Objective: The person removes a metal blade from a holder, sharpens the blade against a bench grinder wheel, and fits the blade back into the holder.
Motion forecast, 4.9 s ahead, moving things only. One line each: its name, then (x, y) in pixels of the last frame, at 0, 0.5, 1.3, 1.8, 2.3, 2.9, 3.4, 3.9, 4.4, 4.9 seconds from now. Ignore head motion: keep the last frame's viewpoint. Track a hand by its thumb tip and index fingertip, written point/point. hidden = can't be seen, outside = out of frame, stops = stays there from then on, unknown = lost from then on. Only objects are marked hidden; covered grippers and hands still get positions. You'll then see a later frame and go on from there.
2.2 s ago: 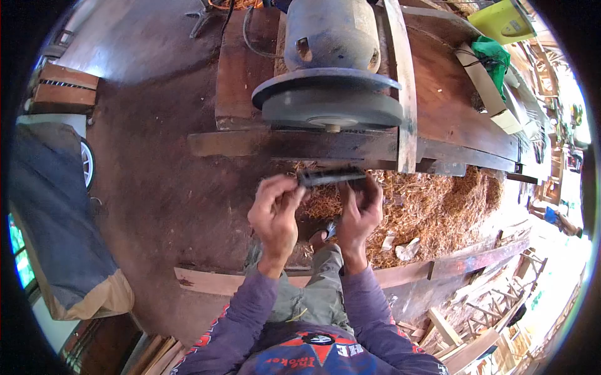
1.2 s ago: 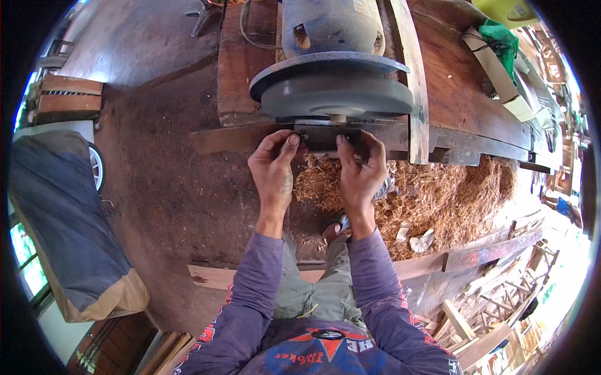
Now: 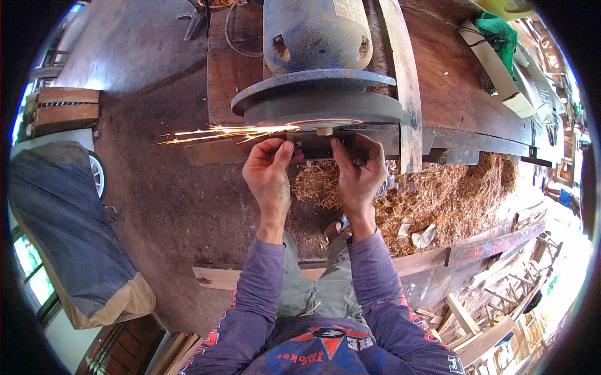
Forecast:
metal blade holder with blade: (320, 144) (329, 144) (349, 144) (348, 144) (318, 145) (324, 144) (332, 144) (339, 143) (350, 144) (369, 218)
left hand: (287, 143)/(282, 141) (298, 142)/(294, 142) (321, 141)/(316, 139) (320, 142)/(315, 141) (286, 142)/(283, 143) (292, 141)/(288, 142) (301, 140)/(297, 141) (310, 140)/(305, 141) (322, 142)/(317, 140) (342, 237)/(342, 237)
right hand: (335, 143)/(354, 138) (348, 144)/(365, 139) (368, 143)/(382, 135) (367, 143)/(381, 133) (335, 143)/(354, 139) (341, 143)/(357, 139) (351, 143)/(363, 139) (355, 145)/(367, 141) (370, 144)/(383, 135) (382, 211)/(397, 194)

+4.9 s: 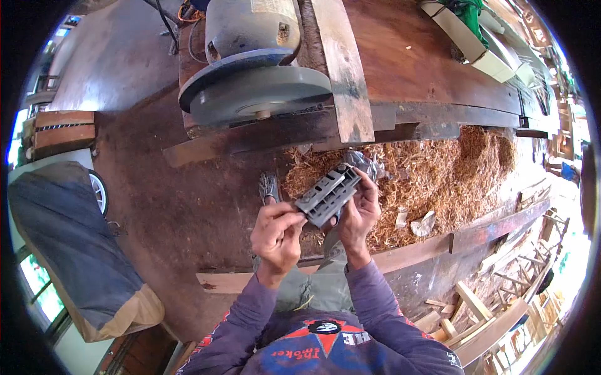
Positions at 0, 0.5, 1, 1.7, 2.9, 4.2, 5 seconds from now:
metal blade holder with blade: (328, 196) (338, 213) (335, 222) (324, 222) (266, 142) (267, 130) (277, 128)
right hand: (344, 188)/(357, 169) (349, 203)/(354, 181) (347, 207)/(352, 184) (335, 207)/(340, 185) (288, 148)/(307, 137) (284, 129)/(303, 121) (295, 127)/(310, 119)

